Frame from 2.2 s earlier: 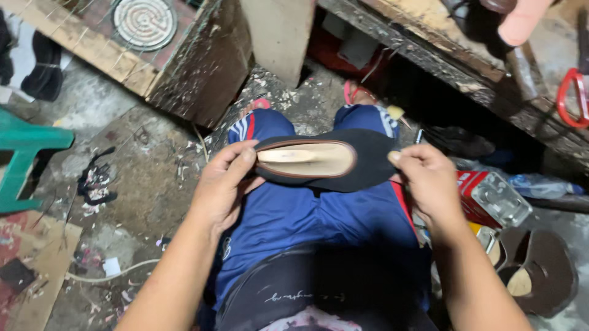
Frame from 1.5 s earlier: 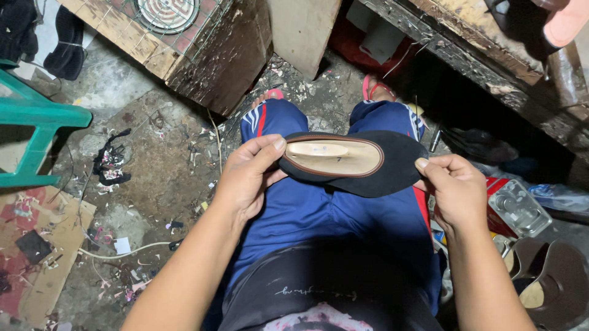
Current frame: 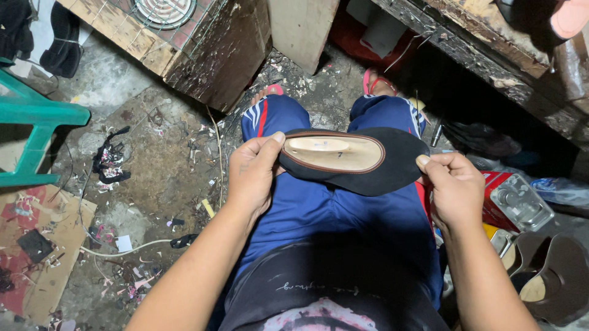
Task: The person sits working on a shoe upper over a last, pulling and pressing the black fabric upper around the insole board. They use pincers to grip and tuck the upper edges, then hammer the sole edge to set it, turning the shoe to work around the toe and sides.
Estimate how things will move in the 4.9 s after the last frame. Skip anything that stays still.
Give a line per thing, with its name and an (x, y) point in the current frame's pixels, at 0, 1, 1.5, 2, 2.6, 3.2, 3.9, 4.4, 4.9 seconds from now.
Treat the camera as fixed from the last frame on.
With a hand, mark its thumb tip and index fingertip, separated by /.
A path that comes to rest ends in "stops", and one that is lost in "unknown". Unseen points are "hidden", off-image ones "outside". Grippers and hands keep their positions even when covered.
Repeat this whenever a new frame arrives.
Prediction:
black shoe upper on wooden last: (350, 160) (376, 212) (365, 199) (294, 135) (292, 143) (296, 139) (252, 120) (310, 148) (368, 185)
left hand: (278, 136)/(288, 141) (402, 162)/(387, 140) (387, 124)/(382, 121) (257, 70)/(270, 76) (248, 84)/(270, 87) (248, 87)/(267, 84) (206, 73)/(208, 75) (339, 186)/(322, 158) (386, 191)/(372, 156)
right hand: (425, 160)/(428, 161) (405, 102)/(406, 98) (395, 76)/(388, 67) (354, 184)/(335, 194) (338, 198)/(342, 198) (325, 207)/(354, 165) (333, 192)/(345, 156) (340, 178)/(355, 137) (393, 174)/(393, 142)

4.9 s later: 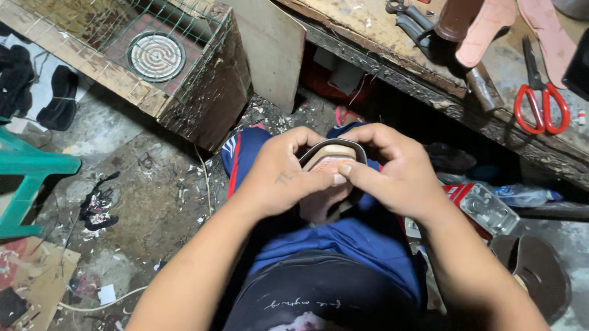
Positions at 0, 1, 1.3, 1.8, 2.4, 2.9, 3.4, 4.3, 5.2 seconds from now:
black shoe upper on wooden last: (329, 179) (328, 170) (317, 159) (253, 120) (246, 117) (247, 117) (253, 118) (294, 146) (290, 139)
metal pincers: (411, 22) (411, 22) (411, 22) (411, 22) (400, 5) outside outside (371, 182) (354, 169)
left hand: (341, 180)/(330, 156) (335, 154)/(340, 139) (318, 148)/(319, 128) (249, 104)/(245, 84) (243, 101)/(242, 80) (246, 103)/(244, 84) (251, 105)/(247, 84) (327, 166)/(334, 132) (320, 152)/(315, 114)
right hand: (348, 169)/(345, 145) (364, 143)/(357, 136) (367, 173)/(360, 164) (376, 82)/(379, 59) (407, 15)/(413, 6) outside outside/(414, 2) (379, 219)/(353, 184) (351, 198)/(356, 174)

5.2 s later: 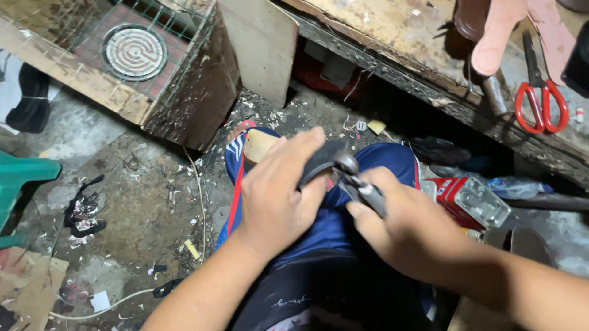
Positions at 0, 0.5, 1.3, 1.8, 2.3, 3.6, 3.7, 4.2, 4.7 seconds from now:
black shoe upper on wooden last: (293, 161) (317, 161) (308, 169) (312, 182) (308, 174) (313, 169) (312, 171) (309, 173) (307, 167)
metal pincers: (359, 186) (345, 130) (323, 144) (329, 175) (338, 237) (361, 241) stops
wooden-handled cobbler's hammer: (495, 93) (495, 93) (495, 93) (495, 93) (495, 93) (449, 114) (413, 141) (357, 129) (373, 126)
left hand: (324, 173)/(320, 135) (326, 137)/(319, 101) (304, 118)/(312, 110) (315, 141)/(316, 134) (304, 140)/(301, 123) (308, 127)/(306, 112) (308, 130)/(306, 115) (303, 138)/(309, 114) (302, 137)/(310, 122)
right hand: (357, 215)/(361, 189) (352, 166)/(365, 135) (328, 171)/(341, 159) (332, 207)/(345, 189) (349, 254)/(345, 234) (414, 166)/(413, 149) (386, 173)/(385, 153) (344, 152)/(356, 133) (358, 166)/(361, 139)

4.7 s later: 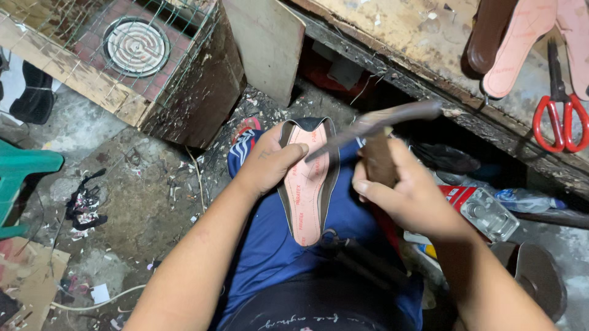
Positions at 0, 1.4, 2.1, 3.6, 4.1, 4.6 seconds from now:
black shoe upper on wooden last: (307, 180) (299, 182) (287, 202) (316, 235) (345, 150) (323, 187)
metal pincers: (359, 256) (359, 256) (359, 256) (359, 256) (345, 241) (390, 237)
wooden-handled cobbler's hammer: (377, 152) (416, 44) (441, 70) stops
left hand: (303, 149)/(312, 133) (294, 154)/(299, 138) (269, 181)/(282, 167) (287, 210)/(343, 210) (339, 185)/(315, 137) (352, 199)/(347, 169)
right hand: (360, 186)/(365, 156) (413, 68)/(427, 49) (314, 227)/(320, 214) (349, 207)/(336, 199) (339, 279)/(345, 229) (384, 250)/(373, 236)

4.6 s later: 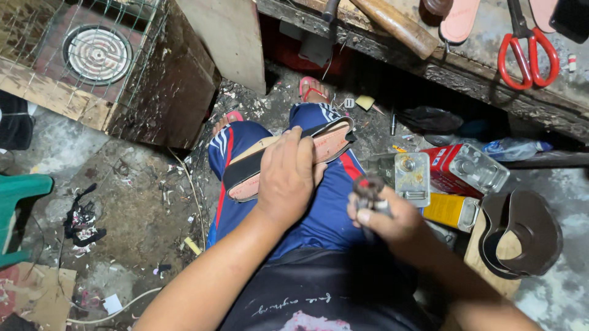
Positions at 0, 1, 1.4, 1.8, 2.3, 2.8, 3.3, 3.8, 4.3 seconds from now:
black shoe upper on wooden last: (290, 158) (285, 170) (297, 133) (302, 143) (297, 144) (299, 137) (308, 137) (307, 133) (291, 147)
metal pincers: (370, 200) (336, 177) (318, 142) (320, 160) (334, 167) (322, 153) (371, 152) (380, 132) (358, 196)
left hand: (322, 166)/(308, 135) (308, 174)/(308, 153) (296, 138)/(292, 119) (302, 157)/(305, 129) (309, 144)/(304, 124) (310, 155)/(303, 131) (321, 156)/(316, 130) (319, 146)/(304, 86) (301, 171)/(292, 131)
right hand: (362, 212)/(352, 201) (333, 192)/(338, 174) (316, 151)/(327, 139) (330, 184)/(340, 171) (333, 180)/(344, 165) (322, 167)/(330, 155) (349, 160)/(361, 144) (346, 142)/(365, 121) (351, 213)/(336, 184)

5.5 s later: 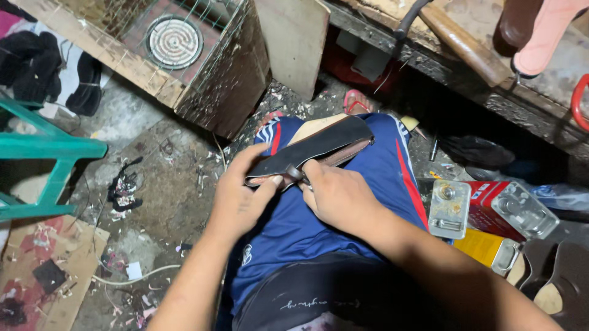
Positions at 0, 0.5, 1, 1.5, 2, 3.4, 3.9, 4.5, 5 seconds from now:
black shoe upper on wooden last: (313, 150) (317, 151) (314, 151) (315, 147) (314, 151) (286, 191) (298, 169) (278, 164) (267, 178)
metal pincers: (300, 177) (311, 189) (304, 188) (299, 184) (315, 193) (381, 238) (408, 160) (343, 155) (352, 167)
left hand: (277, 179)/(270, 150) (280, 188)/(290, 159) (279, 186)/(286, 153) (282, 169)/(283, 144) (281, 182)/(281, 142) (269, 151)/(257, 131) (246, 194)/(228, 154) (280, 180)/(268, 139) (275, 192)/(272, 152)
right hand: (301, 187)/(312, 173) (311, 205)/(309, 179) (311, 205)/(319, 198) (307, 201)/(317, 194) (315, 213)/(316, 186) (333, 256)/(342, 225) (390, 158)/(388, 149) (307, 180)/(323, 149) (321, 193)/(322, 171)

